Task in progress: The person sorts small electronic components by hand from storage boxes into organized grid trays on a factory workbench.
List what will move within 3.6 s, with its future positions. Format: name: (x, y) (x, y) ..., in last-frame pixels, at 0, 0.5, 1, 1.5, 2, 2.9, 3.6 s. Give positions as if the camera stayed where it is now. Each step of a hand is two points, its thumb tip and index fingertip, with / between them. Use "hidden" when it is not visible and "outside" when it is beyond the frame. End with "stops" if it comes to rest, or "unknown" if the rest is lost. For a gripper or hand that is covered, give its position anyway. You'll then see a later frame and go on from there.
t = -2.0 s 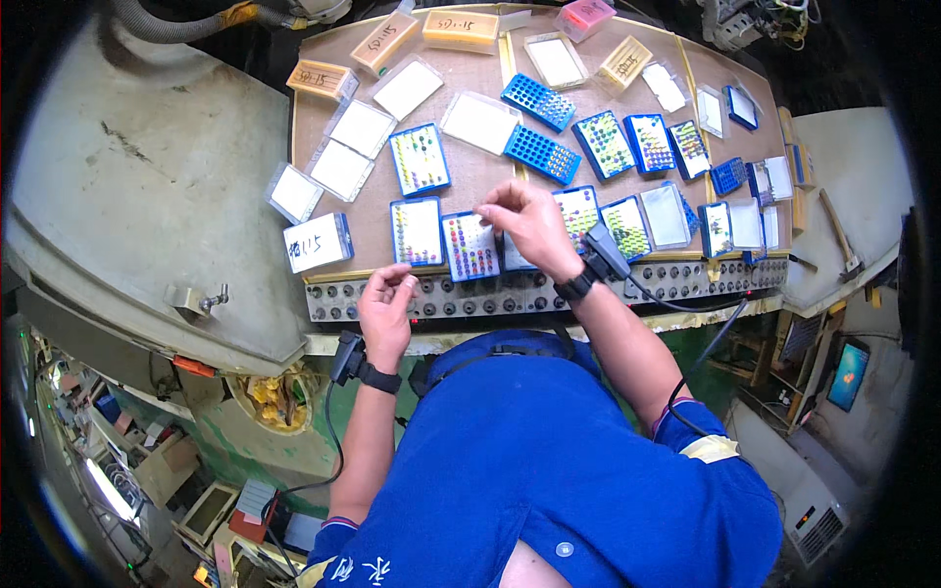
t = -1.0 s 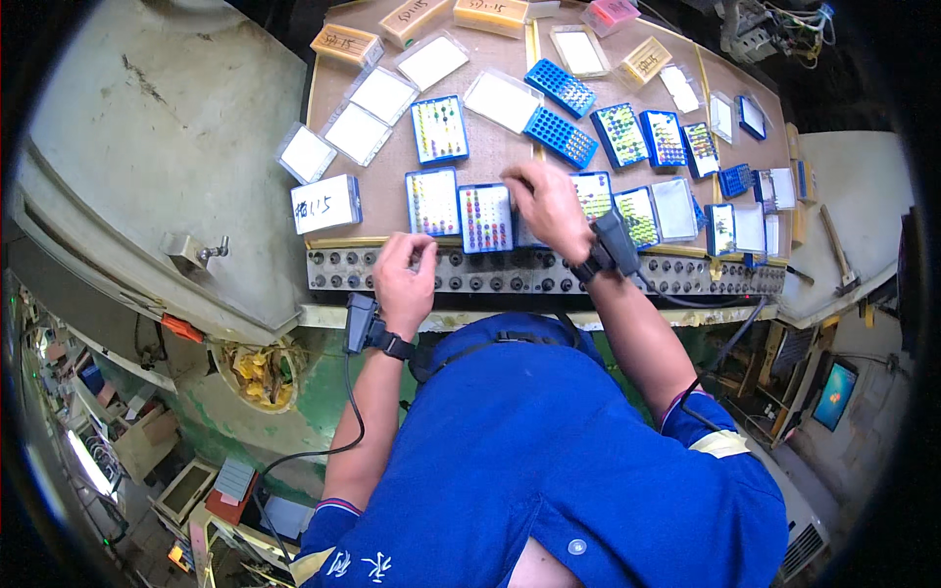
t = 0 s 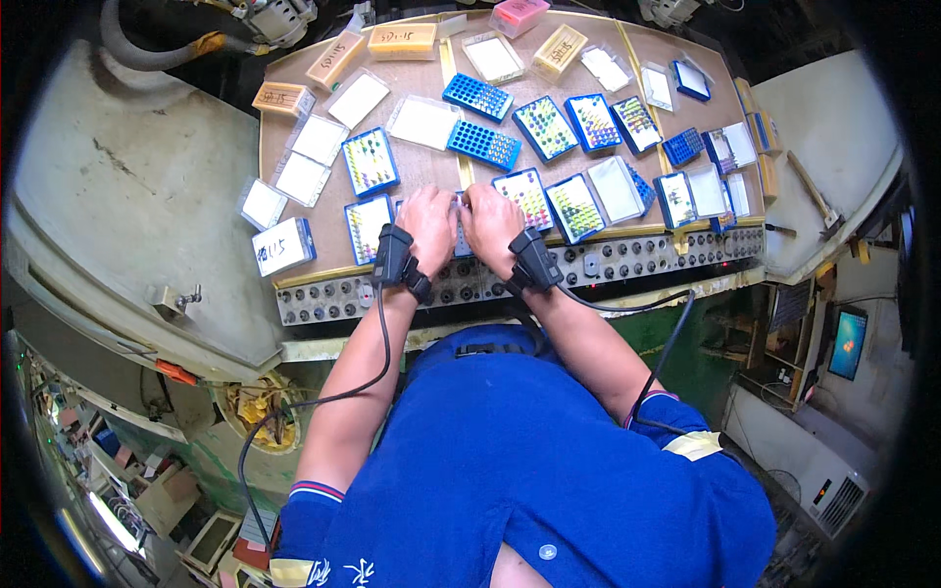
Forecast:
left hand: (451, 210)/(450, 198) (402, 215)/(400, 216) (413, 229)/(409, 227) (419, 232)/(417, 229) (427, 234)/(426, 229) (383, 284)/(376, 273) (376, 268)/(373, 257)
right hand: (463, 208)/(472, 204) (468, 207)/(473, 203) (440, 226)/(441, 222) (446, 224)/(443, 216) (466, 216)/(461, 208) (434, 216)/(434, 213) (412, 236)/(412, 235)

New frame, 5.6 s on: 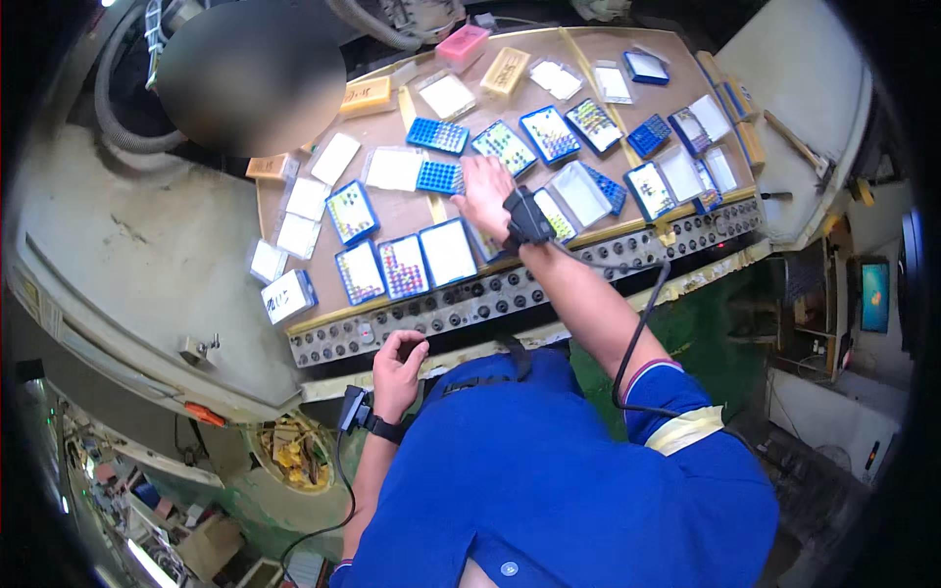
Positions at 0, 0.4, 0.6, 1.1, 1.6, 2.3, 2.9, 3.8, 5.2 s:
blue perforated rack: (445, 178) (450, 167) (423, 229) (380, 320) (382, 330) (365, 322) (363, 324) (360, 331) (364, 315)
left hand: (425, 346)/(423, 342) (410, 342)/(410, 335) (425, 326)/(418, 303) (352, 325)/(384, 304) (360, 332)/(392, 312) (335, 325)/(379, 303) (334, 327)/(376, 305) (333, 340)/(375, 307) (342, 322)/(370, 300)
right hand: (460, 200)/(467, 171) (470, 192)/(476, 159) (450, 253)/(450, 216) (426, 316)/(418, 300) (413, 342)/(413, 331) (411, 251)/(412, 246) (413, 257)/(410, 254) (414, 263)/(410, 257) (414, 247)/(416, 242)

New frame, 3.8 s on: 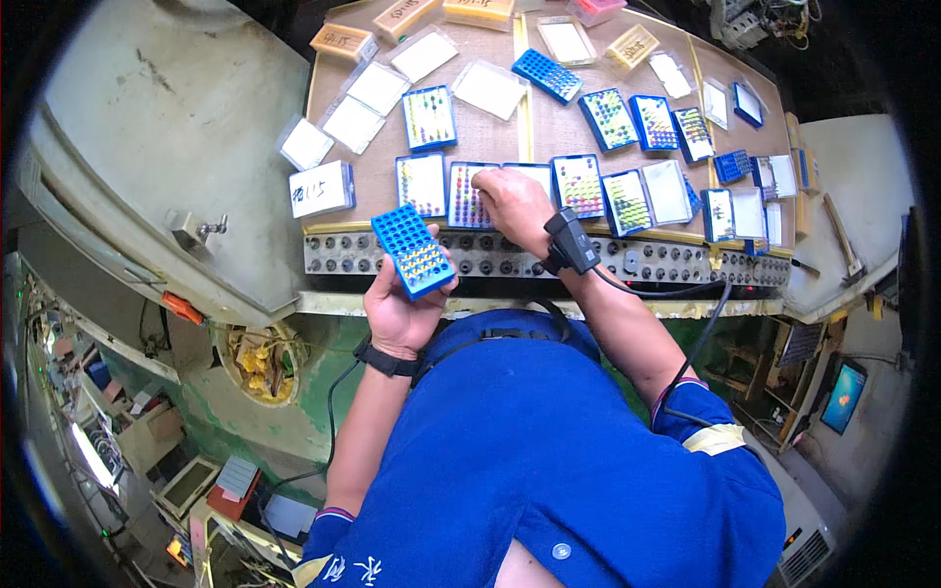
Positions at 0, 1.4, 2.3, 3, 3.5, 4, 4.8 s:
blue perforated rack: (412, 251) (416, 235) (412, 241) (425, 249) (417, 245) (414, 243) (431, 258)
left hand: (376, 254)/(430, 229) (387, 235)/(421, 219) (376, 240)/(423, 222) (396, 246)/(431, 230) (386, 242)/(420, 226) (382, 241)/(418, 223) (401, 255)/(435, 241)
right hand: (483, 194)/(480, 186) (488, 177)/(491, 172) (477, 179)/(476, 170) (463, 230)/(463, 227) (485, 165)/(488, 162) (487, 164)/(485, 159) (451, 261)/(450, 249)

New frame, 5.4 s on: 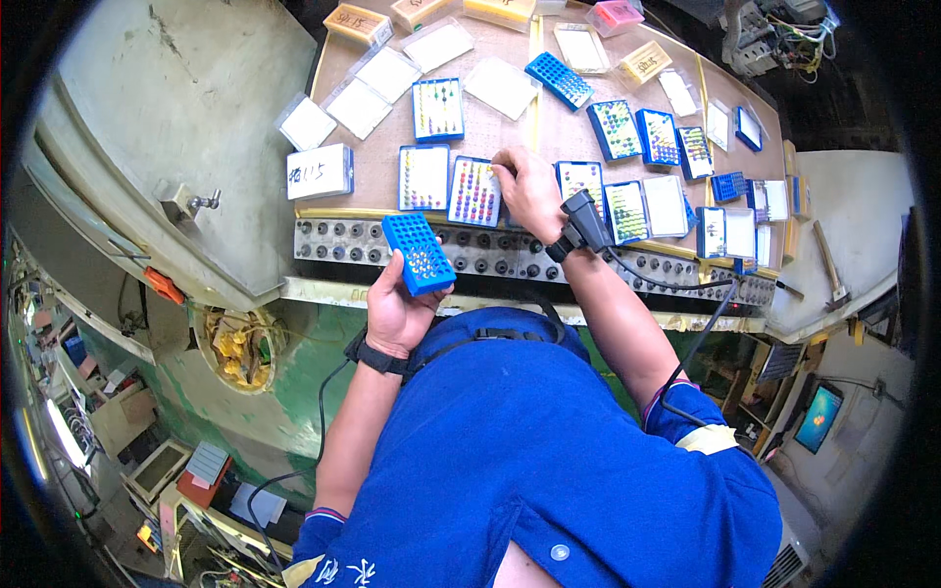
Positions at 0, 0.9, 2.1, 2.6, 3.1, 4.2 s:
right hand: (498, 166)/(498, 164) (495, 170)/(493, 165) (452, 279)/(448, 267) (498, 191)/(500, 187) (494, 184)/(493, 178) (451, 273)/(450, 260)

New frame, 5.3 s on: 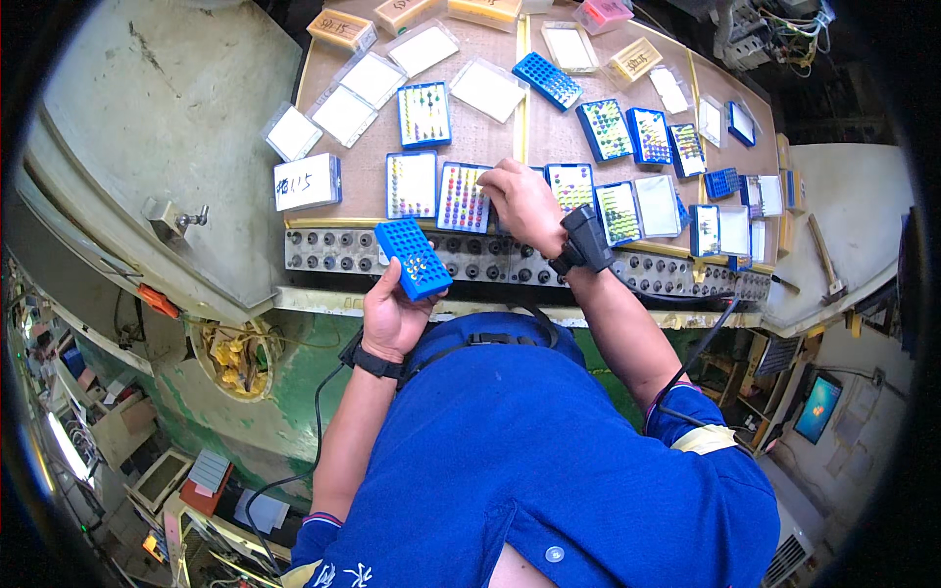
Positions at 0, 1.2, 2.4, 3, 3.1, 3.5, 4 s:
blue perforated rack: (413, 259) (407, 248) (408, 248) (399, 246) (404, 243) (459, 231) (537, 138)
left hand: (387, 258)/(419, 243) (411, 267)/(408, 238) (399, 262)/(409, 229) (376, 251)/(409, 226) (383, 251)/(414, 228) (447, 246)/(462, 230) (450, 231)/(462, 163)
right hand: (489, 189)/(486, 185) (454, 254)/(454, 246) (492, 166)/(490, 160) (493, 180)/(493, 168) (491, 201)/(493, 184) (470, 269)/(487, 224) (559, 156)/(561, 123)

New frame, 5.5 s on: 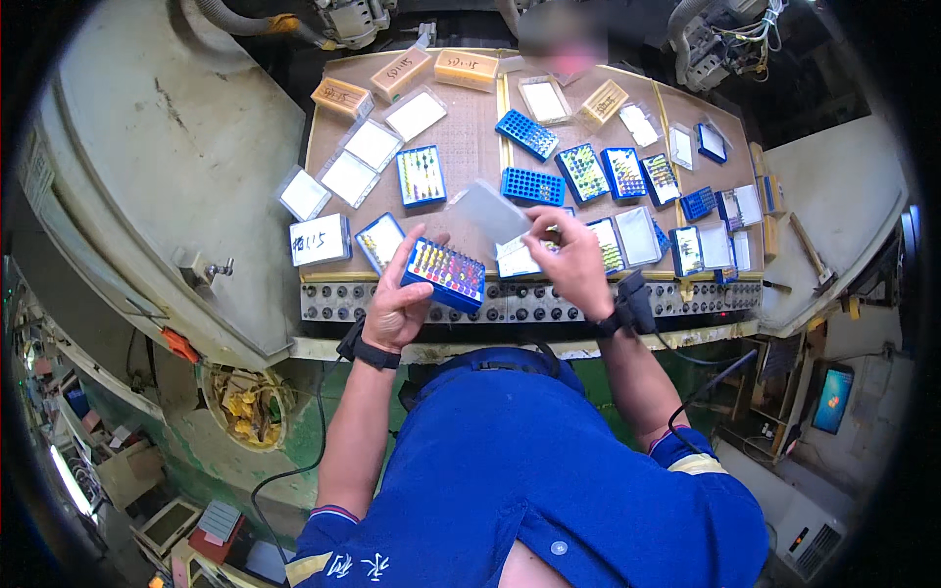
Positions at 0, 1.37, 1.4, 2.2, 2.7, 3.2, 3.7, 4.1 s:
blue perforated rack: (532, 187) (532, 187) (532, 187) (532, 187) (523, 188) (468, 258) (418, 302) (410, 304)
blue tray of red, purple and yellow components: (444, 275) (353, 303) (347, 289) (313, 235) stops
clear plastic lid with white label: (490, 213) (346, 293) (339, 281) (306, 231) stops
blue tray partly filled with yellow components: (382, 244) (383, 242) (383, 242) (383, 242) (406, 238) (416, 236) stops
left hand: (431, 291)/(424, 230) (345, 323)/(330, 288) (340, 318)/(327, 284) (395, 292)/(367, 263) (413, 274)/(379, 232) (426, 303)/(407, 259) (407, 315)/(393, 281) (407, 321)/(386, 284)
right hand: (525, 238)/(534, 236) (381, 329)/(366, 267) (371, 311)/(358, 252) (534, 224)/(544, 200) (529, 203)/(525, 179) (471, 279)/(469, 236) (452, 302)/(447, 288) (438, 306)/(435, 298)

